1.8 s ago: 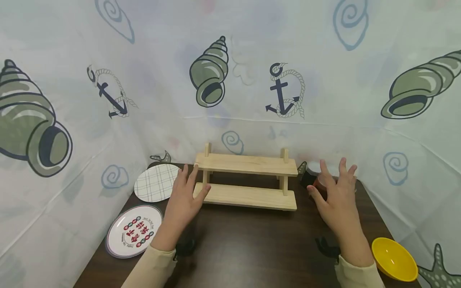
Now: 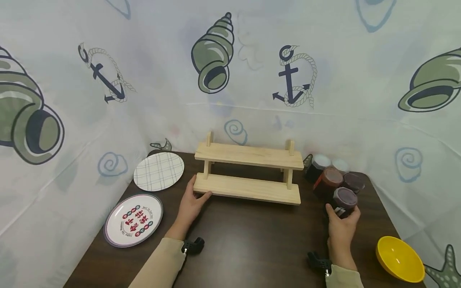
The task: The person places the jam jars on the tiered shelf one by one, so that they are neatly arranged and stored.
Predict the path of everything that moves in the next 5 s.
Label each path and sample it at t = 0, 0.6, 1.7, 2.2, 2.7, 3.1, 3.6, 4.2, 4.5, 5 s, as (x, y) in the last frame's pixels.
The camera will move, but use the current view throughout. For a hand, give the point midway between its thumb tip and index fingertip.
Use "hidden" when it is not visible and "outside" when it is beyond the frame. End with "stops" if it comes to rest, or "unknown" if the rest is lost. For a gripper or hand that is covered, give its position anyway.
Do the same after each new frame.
dark jam jar with purple lid: (341, 202) (339, 203) (335, 185) (301, 166) (259, 152) (240, 140) (231, 136) (224, 140) stops
right hand: (333, 201) (330, 203) (323, 187) (290, 169) (252, 153) (233, 140) (223, 135) (219, 142) (218, 145) (217, 146)

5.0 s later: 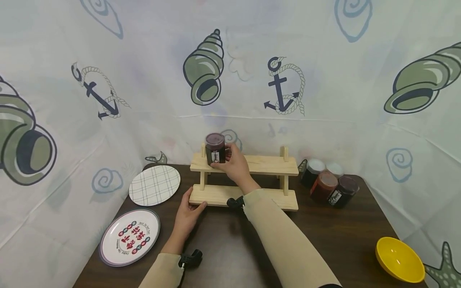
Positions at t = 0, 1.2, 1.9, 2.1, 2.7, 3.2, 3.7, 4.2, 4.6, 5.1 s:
dark jam jar with maroon lid: (344, 191) (344, 191) (344, 191) (344, 191) (344, 191) (345, 188) (346, 189) (346, 188) (351, 189) (360, 189)
right hand: (212, 156) (247, 166) (316, 170) (334, 171) (343, 183) (338, 190) (336, 191) (336, 191) (341, 190) (351, 188)

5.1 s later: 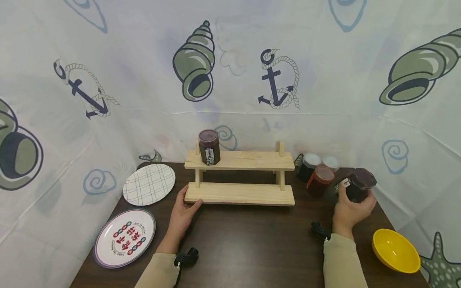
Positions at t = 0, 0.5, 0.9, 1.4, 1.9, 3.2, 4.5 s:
dark jam jar with maroon lid: (356, 186) (358, 186) (340, 173) (293, 164) (261, 157) (244, 147) (243, 147)
right hand: (347, 182) (350, 183) (331, 172) (283, 165) (252, 158) (235, 152) (245, 155)

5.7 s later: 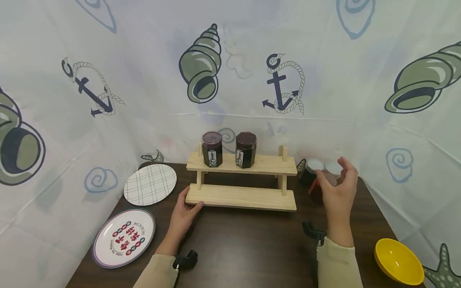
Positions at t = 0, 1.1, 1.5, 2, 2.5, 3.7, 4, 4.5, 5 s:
red jam jar: (321, 186) (324, 186) (324, 186) (323, 187) (324, 187) (322, 171) (311, 165) (284, 153) (277, 154)
right hand: (321, 164) (318, 186) (317, 188) (315, 188) (316, 187) (314, 170) (302, 165) (277, 154) (271, 155)

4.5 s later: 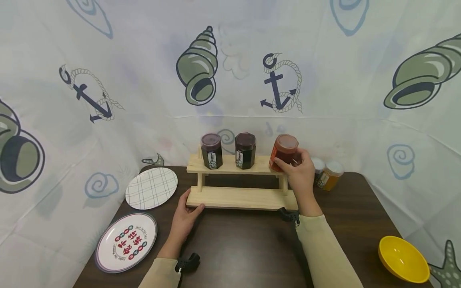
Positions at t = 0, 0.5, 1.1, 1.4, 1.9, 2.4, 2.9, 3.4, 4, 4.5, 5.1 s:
right hand: (277, 153) (270, 155) (269, 154) (269, 153) (277, 155) (313, 155) (332, 170) (335, 178) (327, 178) (324, 177) (324, 176)

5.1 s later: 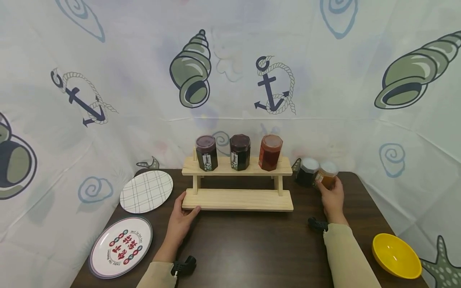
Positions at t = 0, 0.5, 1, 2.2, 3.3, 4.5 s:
yellow jam jar with white lid: (326, 175) (328, 177) (332, 178) (328, 168) (242, 179) (209, 189)
right hand: (318, 176) (319, 178) (324, 178) (322, 167) (236, 180) (203, 191)

